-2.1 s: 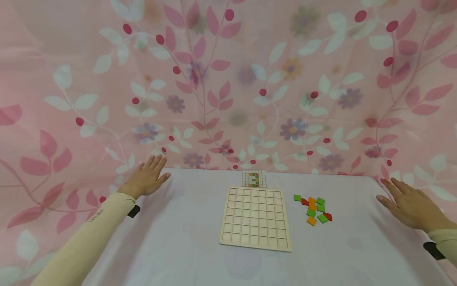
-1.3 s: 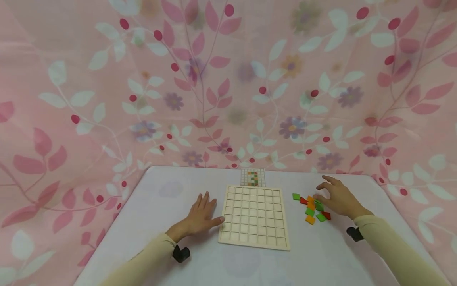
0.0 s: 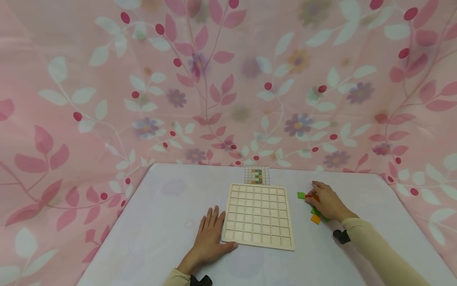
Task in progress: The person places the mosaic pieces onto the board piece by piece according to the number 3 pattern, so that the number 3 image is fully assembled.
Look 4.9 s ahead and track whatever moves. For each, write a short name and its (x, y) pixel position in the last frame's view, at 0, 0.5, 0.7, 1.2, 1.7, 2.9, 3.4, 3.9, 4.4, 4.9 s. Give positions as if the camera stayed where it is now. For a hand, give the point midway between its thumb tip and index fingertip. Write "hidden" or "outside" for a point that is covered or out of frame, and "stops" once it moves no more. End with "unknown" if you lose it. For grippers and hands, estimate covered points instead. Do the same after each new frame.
red quarter-circle mosaic tile: (308, 196) (302, 191) (297, 192) (285, 191) (274, 192) (264, 195) stops
right hand: (307, 200) (302, 194) (296, 194) (285, 195) (272, 195) (262, 199) stops

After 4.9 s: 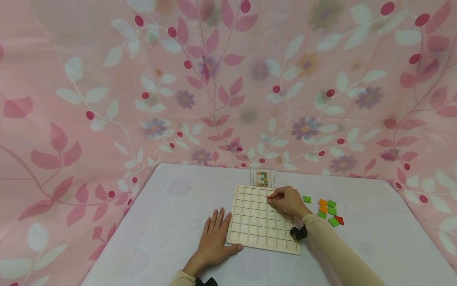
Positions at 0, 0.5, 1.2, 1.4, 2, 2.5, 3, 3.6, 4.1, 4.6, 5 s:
right hand: (268, 202) (267, 202) (275, 199) (282, 198) (313, 203) (321, 209) (324, 212) (323, 218) stops

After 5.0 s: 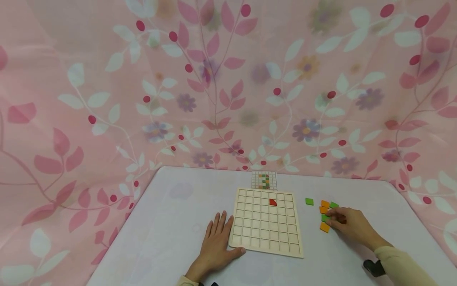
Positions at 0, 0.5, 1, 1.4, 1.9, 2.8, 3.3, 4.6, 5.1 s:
green square mosaic tile: (325, 218) (326, 217) (324, 216) (314, 213) (302, 210) (281, 206) (273, 204) (265, 199) (265, 200)
right hand: (326, 221) (329, 222) (326, 219) (317, 215) (304, 211) (282, 207) (275, 205) (266, 201) (266, 203)

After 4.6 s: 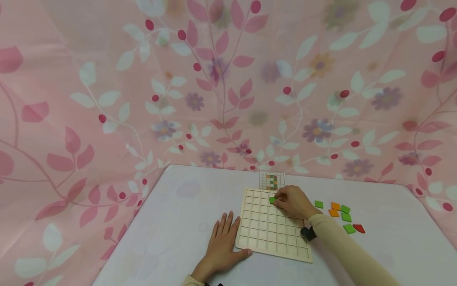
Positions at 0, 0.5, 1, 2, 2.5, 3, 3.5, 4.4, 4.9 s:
orange square mosaic tile: (336, 206) (336, 206) (336, 206) (336, 206) (336, 206) (336, 206) (336, 206) (340, 210) (343, 212)
right hand: (273, 203) (273, 205) (274, 206) (271, 203) (271, 204) (276, 201) (294, 195) (321, 206) (332, 215)

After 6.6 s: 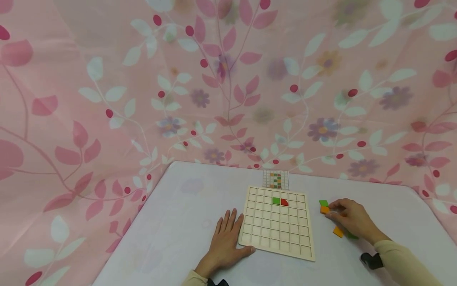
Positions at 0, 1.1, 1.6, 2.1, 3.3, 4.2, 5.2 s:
orange square mosaic tile: (325, 210) (297, 203) (285, 200) (279, 198) (269, 198) stops
right hand: (328, 214) (299, 205) (287, 202) (280, 202) (270, 201) stops

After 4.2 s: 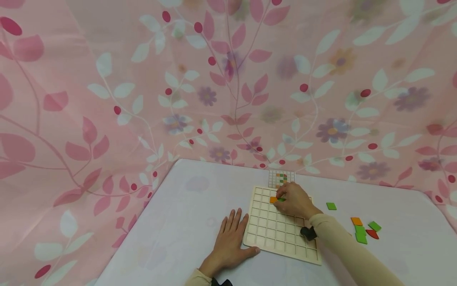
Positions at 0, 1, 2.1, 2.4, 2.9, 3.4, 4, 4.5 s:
right hand: (275, 202) (275, 203) (274, 201) (277, 201) (298, 202) (320, 208) (332, 209) (335, 211)

